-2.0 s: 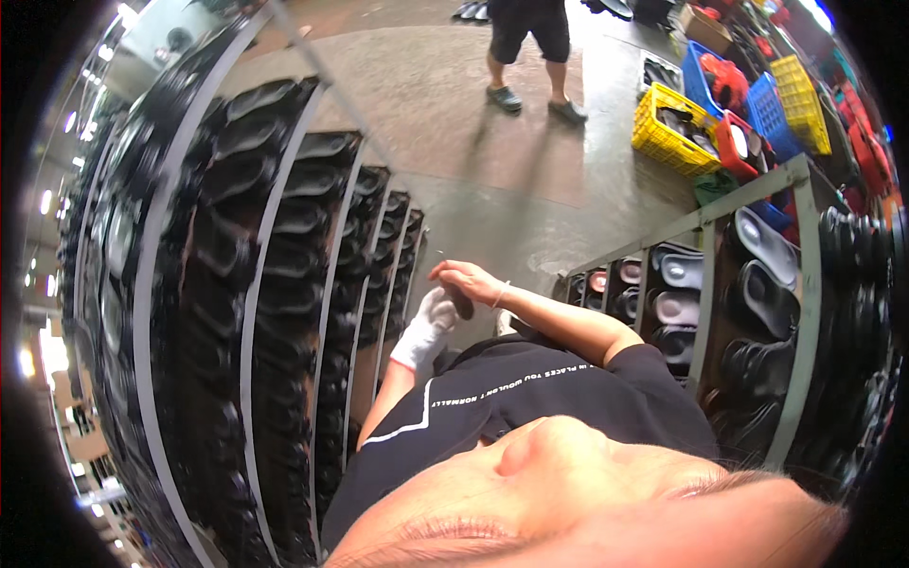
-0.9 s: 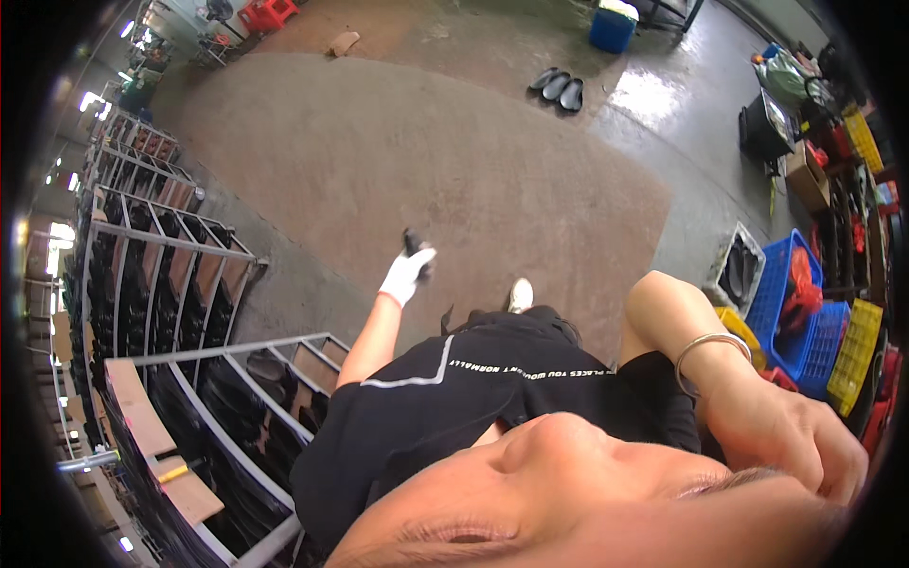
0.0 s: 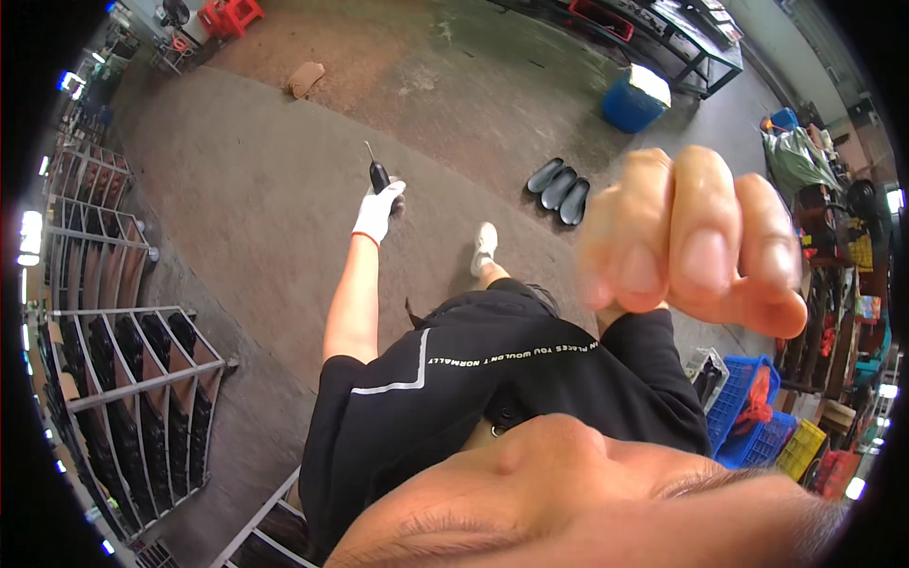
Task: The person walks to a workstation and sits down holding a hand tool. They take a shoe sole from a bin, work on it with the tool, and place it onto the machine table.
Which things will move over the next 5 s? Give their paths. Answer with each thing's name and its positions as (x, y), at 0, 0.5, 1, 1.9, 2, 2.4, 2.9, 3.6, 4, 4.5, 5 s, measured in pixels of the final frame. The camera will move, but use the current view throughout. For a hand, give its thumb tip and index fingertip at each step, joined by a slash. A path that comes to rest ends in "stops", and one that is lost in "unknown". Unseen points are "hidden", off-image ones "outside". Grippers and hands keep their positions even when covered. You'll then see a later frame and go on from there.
black-handled hook tool: (379, 177) (356, 115) (343, 79) (376, 10) (379, 4) outside outside outside outside (626, 17) (652, 60)
left hand: (395, 194)/(390, 192) (392, 89)/(391, 96) (355, 84)/(351, 89) (374, 25)/(368, 28) (385, 7)/(380, 8) outside outside outside outside (628, 18)/(621, 20) (659, 63)/(653, 66)
right hand: (568, 393)/(530, 347) outside (428, 22)/(430, 32) outside outside outside (527, 16)/(528, 25) (573, 38)/(570, 42) (587, 48)/(579, 52) (654, 50)/(655, 61) (686, 67)/(693, 75)

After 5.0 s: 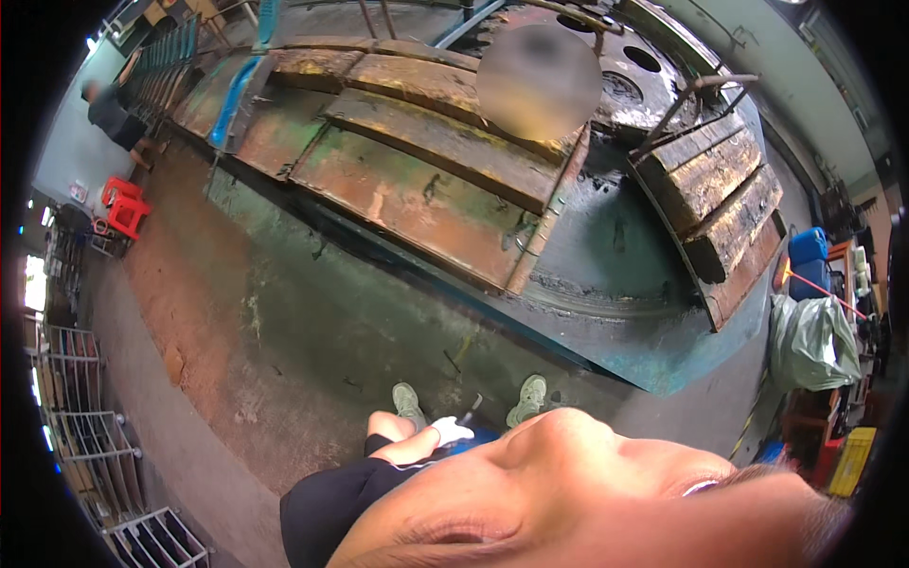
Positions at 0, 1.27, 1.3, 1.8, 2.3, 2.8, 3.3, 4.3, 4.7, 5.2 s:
black-handled hook tool: (466, 417) hidden hidden (465, 480) (491, 487) (546, 491) (578, 479) (541, 494) stops
left hand: (474, 433)/(463, 434) (490, 476)/(489, 482) (489, 482)/(488, 490) (485, 487)/(482, 488) (504, 490)/(503, 493) (559, 506)/(558, 503) (560, 497)/(558, 500) (536, 487)/(529, 488) stops
right hand: (548, 434)/(576, 426) outside outside outside outside (537, 497)/(543, 482) (569, 485)/(571, 476) (559, 520)/(557, 503) stops

